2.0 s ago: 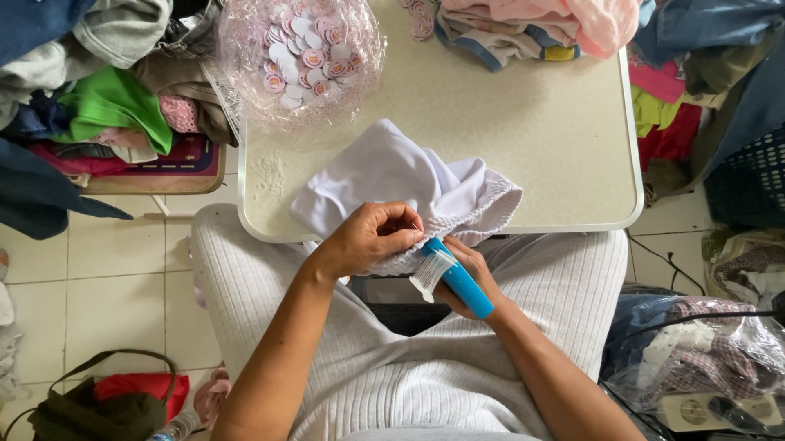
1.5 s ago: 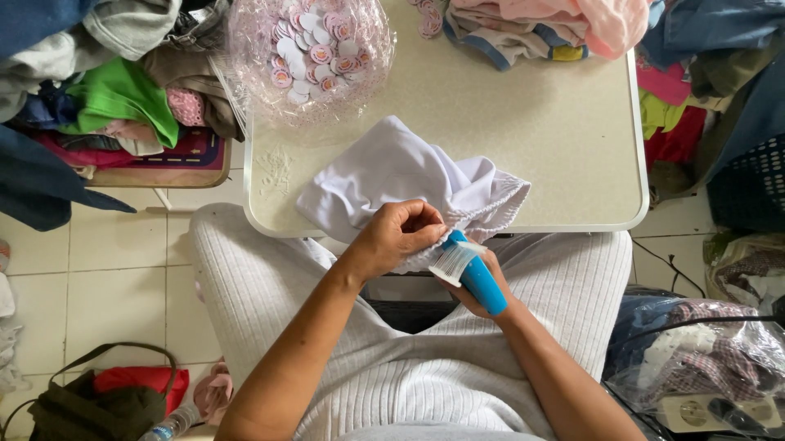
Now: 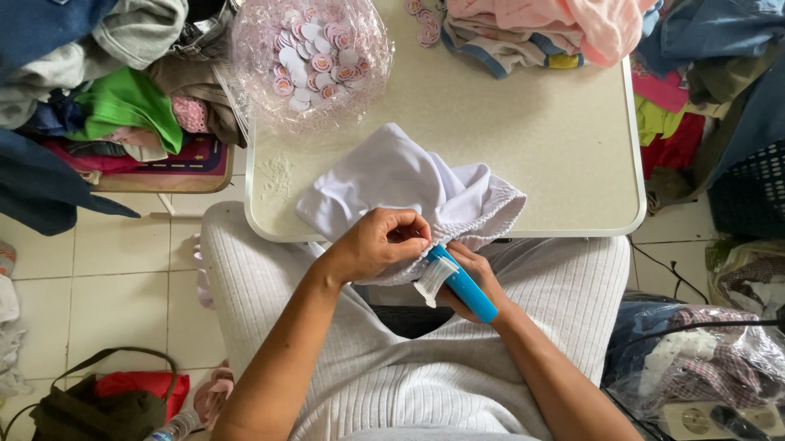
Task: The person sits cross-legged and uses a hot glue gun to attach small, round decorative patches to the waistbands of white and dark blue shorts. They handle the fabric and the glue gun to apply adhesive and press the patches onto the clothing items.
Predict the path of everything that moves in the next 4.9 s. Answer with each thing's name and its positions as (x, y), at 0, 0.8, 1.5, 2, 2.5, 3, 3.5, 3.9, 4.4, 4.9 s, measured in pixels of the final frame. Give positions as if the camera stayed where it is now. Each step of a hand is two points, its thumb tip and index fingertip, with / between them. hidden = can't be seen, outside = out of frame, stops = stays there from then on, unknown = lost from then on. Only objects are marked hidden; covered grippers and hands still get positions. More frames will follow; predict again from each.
blue tagging gun: (465, 284) (469, 276) (469, 279) (474, 265) (479, 264) (485, 269) (490, 276) (475, 288) (484, 273) (488, 272)
left hand: (425, 249)/(429, 248) (432, 238)/(439, 231) (435, 242)/(442, 232) (432, 233)/(436, 223) (434, 233)/(435, 225) (447, 242)/(455, 232) (454, 252)/(465, 242) (435, 253)/(438, 248) (448, 246)/(441, 231) (447, 247)/(453, 234)
right hand: (432, 286)/(438, 280) (439, 278)/(435, 269) (438, 279)/(440, 270) (432, 279)/(436, 269) (453, 278)/(435, 268) (453, 284)/(450, 274) (462, 287)/(459, 280) (451, 304)/(436, 288) (444, 278)/(440, 269) (449, 276)/(450, 276)

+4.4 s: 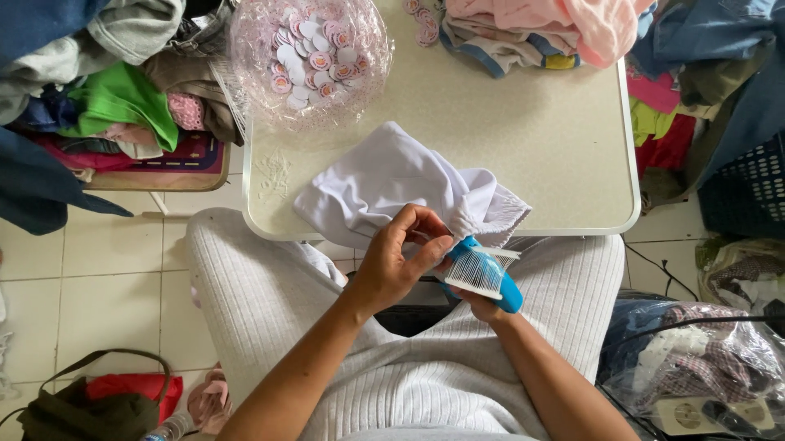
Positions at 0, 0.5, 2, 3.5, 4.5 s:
left hand: (451, 245)/(444, 231) (451, 247)/(457, 234) (450, 251)/(457, 245) (449, 253)/(453, 242) (422, 228)/(419, 219)
right hand: (447, 277)/(442, 269) (451, 276)/(452, 276) (463, 291)/(464, 281) (459, 281)/(453, 273) (440, 281)/(439, 279)

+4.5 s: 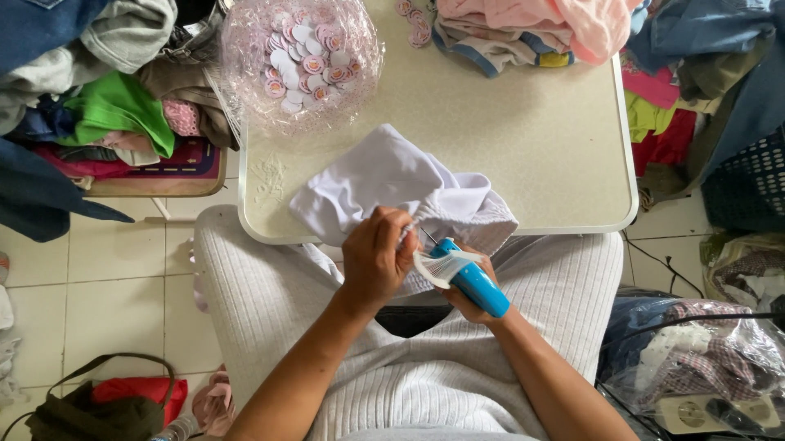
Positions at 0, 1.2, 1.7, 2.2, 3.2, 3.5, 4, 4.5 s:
blue tagging gun: (470, 278) (531, 160) stops
small round tag: hidden (392, 202) (393, 203) (414, 220) (427, 231) (420, 236) (400, 246) (367, 256)
left hand: (415, 227)/(412, 219) (381, 203)/(385, 186) (384, 204)/(385, 192) (402, 222)/(400, 212) (414, 236)/(429, 215) (416, 236)/(432, 224) (414, 249)/(421, 245) (401, 246)/(413, 242)
right hand: (435, 280)/(434, 278) (519, 179)/(553, 158) (536, 179)/(570, 148) (420, 234)/(421, 212) (434, 235)/(427, 222) (418, 257)/(415, 226) (390, 265)/(411, 203) (381, 301)/(418, 239)

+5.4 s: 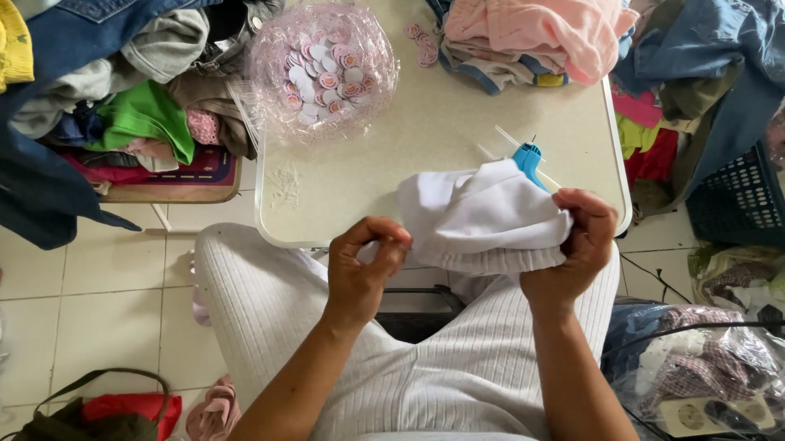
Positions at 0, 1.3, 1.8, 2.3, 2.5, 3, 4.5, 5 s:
white shorts: (485, 218) (425, 172) (441, 143) outside outside (536, 7) outside outside
small round tag: (367, 252) hidden hidden (457, 3) hidden hidden hidden (451, 50)
left hand: (409, 240)/(410, 238) (358, 222)/(356, 207) (360, 223)/(362, 209) (466, 13)/(474, 0) (437, 54)/(445, 45) (427, 70)/(432, 64) (425, 199)/(433, 200) (451, 110)/(450, 77)
right hand: (511, 209)/(554, 192) (443, 209)/(434, 143) (488, 143)/(473, 98) outside (551, 28)/outside (545, 47)/(560, 20) (445, 60)/(442, 55) (463, 49)/(455, 42)

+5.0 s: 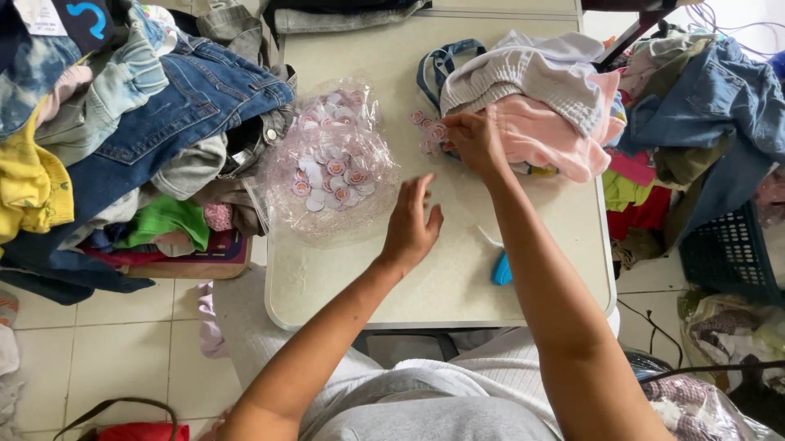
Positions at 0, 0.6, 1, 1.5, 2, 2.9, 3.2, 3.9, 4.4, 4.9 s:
white shorts: (527, 76) (527, 76) (527, 76) (532, 120) (615, 38) (525, 71) stops
small round tag: (439, 131) hidden hidden hidden hidden (404, 124) (413, 128) (424, 162) stops
left hand: (435, 202)/(435, 173) (465, 120)/(466, 103) (470, 123)/(474, 121) (591, 226)/(593, 216) (485, 80)/(486, 77) (407, 123)/(404, 126) (410, 129)/(406, 128) (432, 189)/(425, 169) (414, 301)/(416, 271) (299, 277)/(289, 252)
right hand: (450, 131)/(444, 122) (474, 130)/(473, 104) (518, 142)/(524, 117) (475, 161)/(520, 132) (599, 68)/(647, 7) (492, 172)/(506, 107) (482, 168)/(500, 114) (484, 170)/(511, 104) (413, 300)/(425, 254) (411, 311)/(423, 272)

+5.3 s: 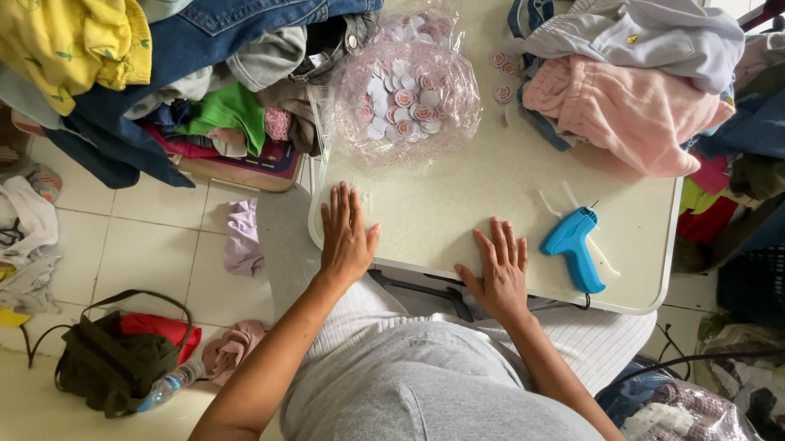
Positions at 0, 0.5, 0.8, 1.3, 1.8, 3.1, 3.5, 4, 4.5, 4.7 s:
dark blue shorts: hidden hidden hidden hidden hidden (410, 382) (502, 381) (504, 271) (559, 307) (544, 303)
left hand: (377, 224)/(355, 190) (350, 232)/(346, 200) (356, 205)/(352, 174) (315, 131)/(322, 119) outside outside outside/(469, 426) (404, 286)/(450, 229) (457, 301)/(475, 260) (516, 371)/(530, 282)
right hand: (454, 266)/(475, 232) (454, 265)/(476, 231) (455, 265)/(476, 231) (459, 267)/(478, 233) (462, 271)/(480, 238) (456, 334)/(430, 302) (689, 411)/(573, 363) (599, 290)/(620, 276) (660, 300)/(644, 282) (575, 345)/(576, 311)

